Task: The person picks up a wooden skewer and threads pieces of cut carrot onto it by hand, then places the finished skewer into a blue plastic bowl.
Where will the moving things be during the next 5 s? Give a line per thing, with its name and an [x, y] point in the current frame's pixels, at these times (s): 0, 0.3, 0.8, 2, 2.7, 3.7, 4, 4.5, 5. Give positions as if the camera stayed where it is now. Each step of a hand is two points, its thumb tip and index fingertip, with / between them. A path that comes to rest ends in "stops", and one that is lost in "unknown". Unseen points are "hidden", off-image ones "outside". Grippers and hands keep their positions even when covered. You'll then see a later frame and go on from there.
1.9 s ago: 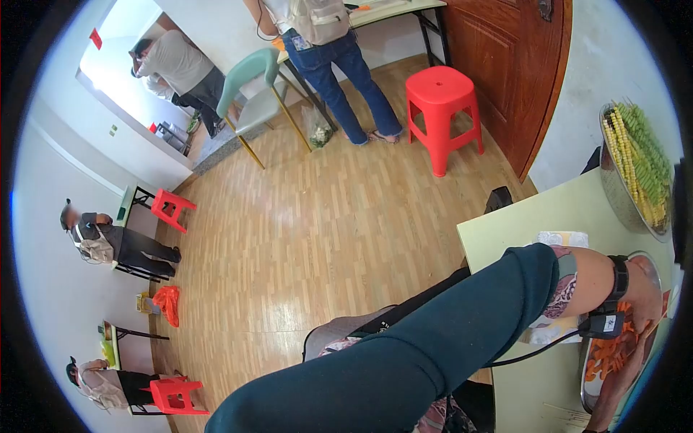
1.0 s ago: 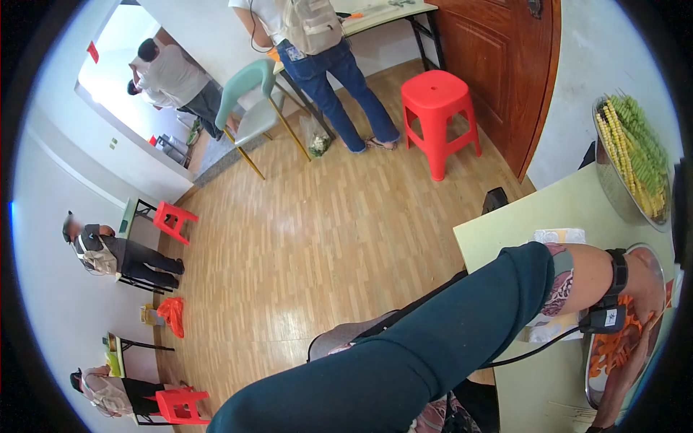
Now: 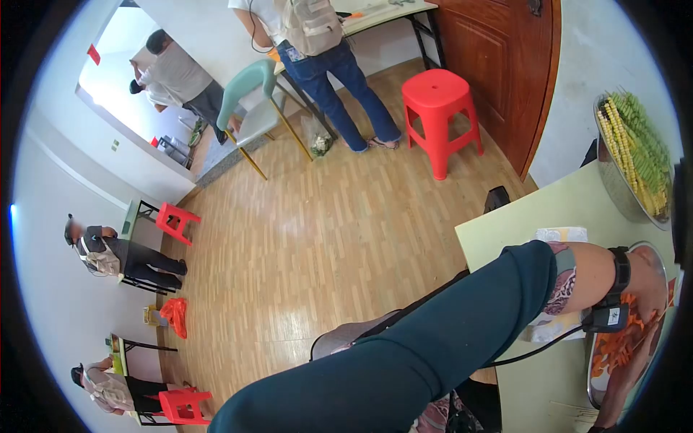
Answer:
wooden skewer: [643, 342] [644, 340] [644, 339] [644, 338] [645, 338] [648, 335] [650, 329] hidden [663, 305]
cut carrot piece: hidden hidden hidden hidden hidden hidden hidden [658, 289] [672, 255]
left hand: [643, 322]/[649, 318] [643, 323]/[649, 319] [644, 322]/[649, 320] [646, 327]/[650, 320] [643, 329]/[650, 324] [631, 302]/[637, 297] [625, 300]/[630, 300] [654, 290]/[653, 293] [670, 262]/[673, 255]

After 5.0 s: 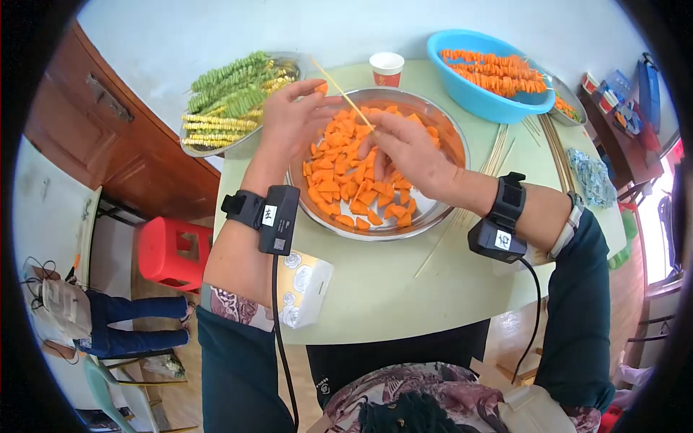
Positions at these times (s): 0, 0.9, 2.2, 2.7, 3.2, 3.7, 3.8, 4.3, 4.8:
wooden skewer: [360, 113] [351, 127] [355, 131] [360, 121] [372, 112] [373, 99] [372, 103] [363, 110] [358, 107]
cut carrot piece: [322, 88] [292, 78] [299, 77] [325, 83] [380, 120] [379, 109] [379, 111] [372, 117] [370, 120]
left hand: [323, 94]/[326, 84] [293, 82]/[295, 74] [298, 82]/[301, 73] [319, 87]/[324, 78] [369, 122]/[378, 112] [332, 135]/[335, 124] [332, 143]/[335, 131] [337, 150]/[336, 140] [335, 120]/[333, 117]
right hand: [378, 133]/[361, 118] [376, 152]/[355, 139] [380, 156]/[358, 144] [381, 145]/[356, 129] [384, 132]/[371, 110] [388, 125]/[369, 105] [388, 127]/[369, 106] [383, 133]/[362, 115] [381, 134]/[359, 118]

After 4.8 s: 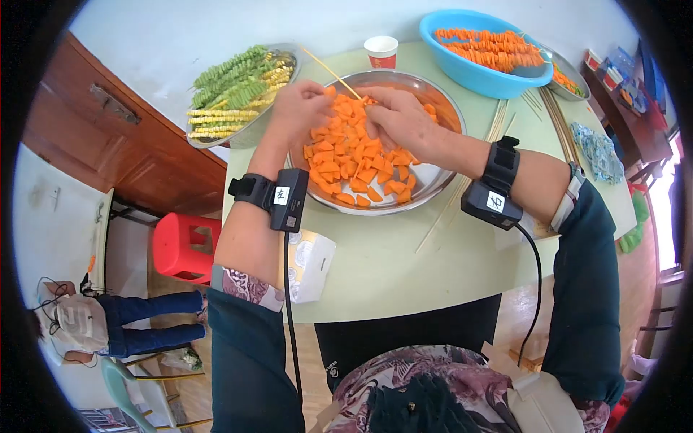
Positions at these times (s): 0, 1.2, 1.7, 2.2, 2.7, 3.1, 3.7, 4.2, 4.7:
wooden skewer: [350, 89] [343, 106] [344, 107] [346, 104] [352, 98] [352, 99] [361, 81] [361, 90] [367, 91]
cut carrot piece: [363, 101] [360, 118] [361, 120] [361, 117] [365, 110] [366, 112] [373, 92] [369, 99] hidden
cut carrot piece: [329, 92] [286, 69] [289, 69] [296, 65] [319, 66] [321, 66] [357, 77] [358, 85] [372, 94]
left hand: [331, 103]/[329, 101] [285, 73]/[283, 69] [289, 73]/[289, 66] [293, 71]/[296, 61] [310, 71]/[314, 61] [316, 74]/[320, 64] [347, 84]/[346, 65] [355, 93]/[357, 86] [363, 101]/[367, 93]
right hand: [374, 113]/[353, 100] [369, 126]/[354, 113] [371, 128]/[354, 115] [373, 129]/[349, 114] [372, 121]/[351, 100] [375, 122]/[356, 97] [380, 101]/[366, 77] [378, 108]/[361, 81] [378, 107]/[361, 97]

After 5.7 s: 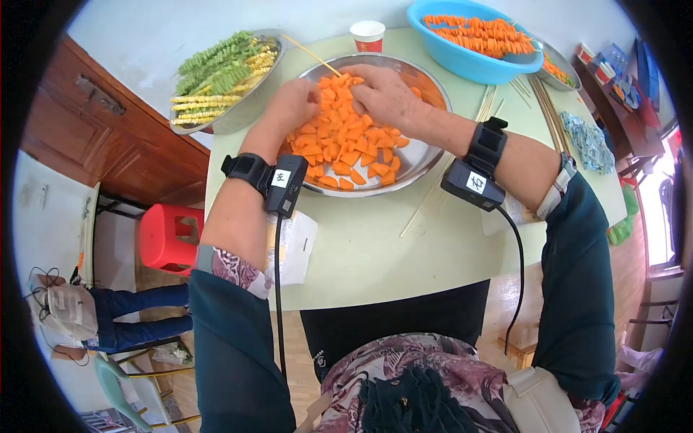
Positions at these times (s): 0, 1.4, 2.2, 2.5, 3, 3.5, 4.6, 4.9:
wooden skewer: [334, 70] [323, 79] [324, 81] [323, 81] [324, 80] [325, 80] [326, 80] [329, 72]
cut carrot piece: hidden [266, 50] [271, 52] [265, 51] [268, 50] hidden [273, 46] [297, 47]
left hand: [311, 107]/[313, 101] [264, 55]/[259, 53] stops
right hand: [358, 88]/[342, 73] [356, 100]/[338, 84] [357, 100]/[341, 86] [357, 100]/[338, 86] [357, 99]/[339, 84] [358, 99]/[340, 84] [357, 100]/[341, 87] [356, 93]/[338, 77]

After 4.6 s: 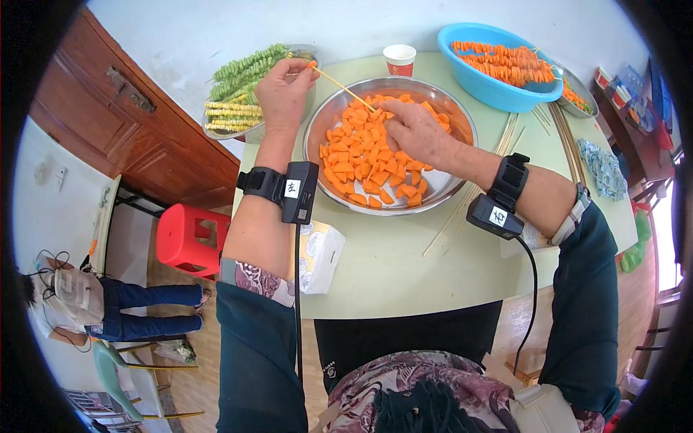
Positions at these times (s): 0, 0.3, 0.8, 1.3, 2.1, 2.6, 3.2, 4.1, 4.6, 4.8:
wooden skewer: [363, 102] [365, 94] [374, 91] [377, 85] [362, 92] [356, 95] [356, 102] [360, 100] [362, 101] [378, 87]
cut carrot piece: [377, 113] [378, 105] [382, 98] hidden hidden hidden hidden hidden hidden hidden
cut carrot piece: [313, 64] [336, 67] [366, 82] [381, 90] [372, 101] [369, 105] [369, 110] hidden hidden hidden
cut carrot piece: hidden hidden hidden hidden hidden [316, 76] [305, 71] [311, 67] [323, 71] [376, 85]
left hand: [309, 69]/[310, 64] [328, 72]/[329, 67] [360, 85]/[362, 79] [355, 93]/[358, 88] [342, 131]/[343, 120] [318, 80]/[316, 76] [304, 75]/[305, 70] [306, 74]/[309, 64] [324, 77]/[328, 67] [369, 89]/[372, 79]
right hand: [391, 123]/[375, 109] [390, 116]/[374, 99] [393, 108]/[378, 88] [397, 105]/[383, 83] [392, 116]/[372, 93] [391, 119]/[371, 96] [390, 123]/[371, 102] [393, 125]/[375, 102] [392, 121]/[373, 99] [397, 108]/[381, 87]

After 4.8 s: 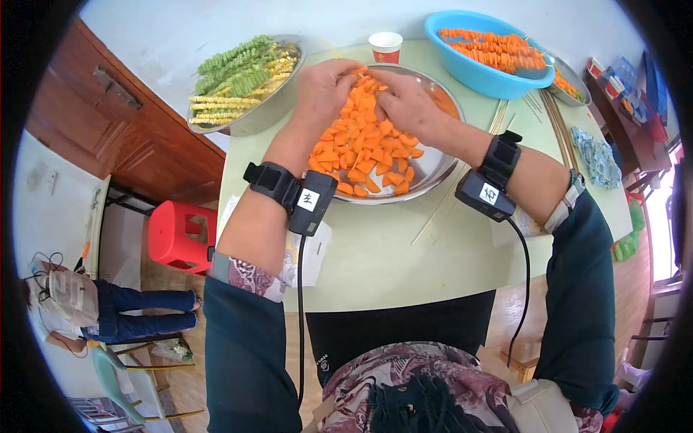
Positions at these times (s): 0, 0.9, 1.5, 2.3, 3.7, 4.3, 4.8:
wooden skewer: [362, 74] [355, 76] [349, 75] [339, 89] [346, 83] [367, 74] [375, 75]
cut carrot piece: [360, 71] [353, 75] [350, 76] [344, 91] [347, 84] hidden hidden
cut carrot piece: hidden hidden [321, 83] [290, 63] [316, 61] [348, 74] hidden
left hand: [352, 76]/[355, 66] [330, 111]/[343, 96] [319, 86]/[321, 82] [288, 65]/[289, 59] [311, 66]/[316, 55] [349, 87]/[358, 77] [350, 139]/[351, 119]
right hand: [382, 94]/[365, 73] [378, 96]/[362, 72] [378, 98]/[361, 75] [374, 107]/[355, 86] [376, 107]/[359, 83] [387, 103]/[371, 79] [393, 96]/[383, 75]

